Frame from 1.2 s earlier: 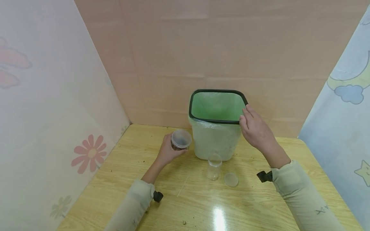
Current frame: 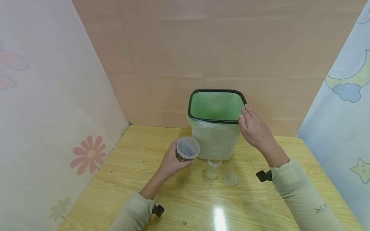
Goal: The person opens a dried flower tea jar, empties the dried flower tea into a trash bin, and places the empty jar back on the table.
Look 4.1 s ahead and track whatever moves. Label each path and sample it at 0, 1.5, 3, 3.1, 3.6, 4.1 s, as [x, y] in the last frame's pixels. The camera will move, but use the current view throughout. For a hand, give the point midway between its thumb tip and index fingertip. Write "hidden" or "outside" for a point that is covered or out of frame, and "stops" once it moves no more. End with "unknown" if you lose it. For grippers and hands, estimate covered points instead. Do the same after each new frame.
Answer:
clear jar of dried flower tea: [186, 152] [198, 163] [205, 175] stops
translucent jar lid: [188, 148] [203, 158] [214, 171] [214, 171] [215, 173] [217, 175]
left hand: [191, 151] [205, 164] [218, 176] stops

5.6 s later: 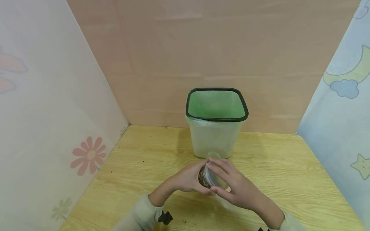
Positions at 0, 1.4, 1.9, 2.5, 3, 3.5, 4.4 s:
left hand: [220, 179] [216, 185] [216, 175] [216, 177] [216, 183] [217, 178] [216, 183]
right hand: [212, 177] [210, 185] [214, 168] [211, 172] [210, 184] [213, 172] [211, 184]

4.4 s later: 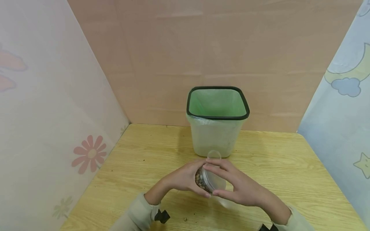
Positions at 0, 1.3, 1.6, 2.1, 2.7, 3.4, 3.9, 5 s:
translucent jar lid: [214, 178] [213, 178] [213, 181] [214, 172] [213, 178] [213, 173] stops
right hand: [212, 183] [211, 179] [211, 184] [213, 170] [210, 179] [212, 171] [213, 170] [214, 167]

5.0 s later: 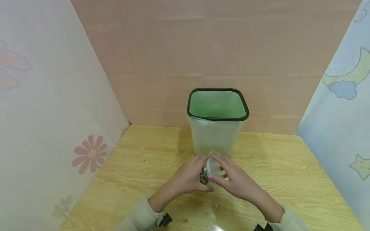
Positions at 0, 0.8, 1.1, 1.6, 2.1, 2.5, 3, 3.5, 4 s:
clear jar of dried flower tea: [205, 173] [201, 180] [203, 176] [203, 177] [202, 180] [204, 175] [199, 179] [202, 175] [202, 176]
translucent jar lid: [214, 170] [212, 179] [214, 174] [214, 174] [213, 179] [213, 171] [211, 179] [212, 171] [213, 175]
right hand: [214, 167] [211, 183] [213, 173] [211, 173] [211, 180] [213, 169] [210, 183] [211, 168] [211, 177]

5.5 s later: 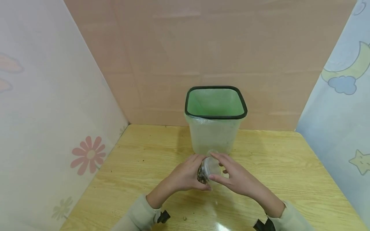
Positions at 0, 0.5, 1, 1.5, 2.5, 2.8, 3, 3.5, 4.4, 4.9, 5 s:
right hand: [213, 165] [211, 170] [209, 176] [211, 167] [208, 171] [210, 167] [210, 166] [209, 171] [211, 166] [209, 169] [208, 169]

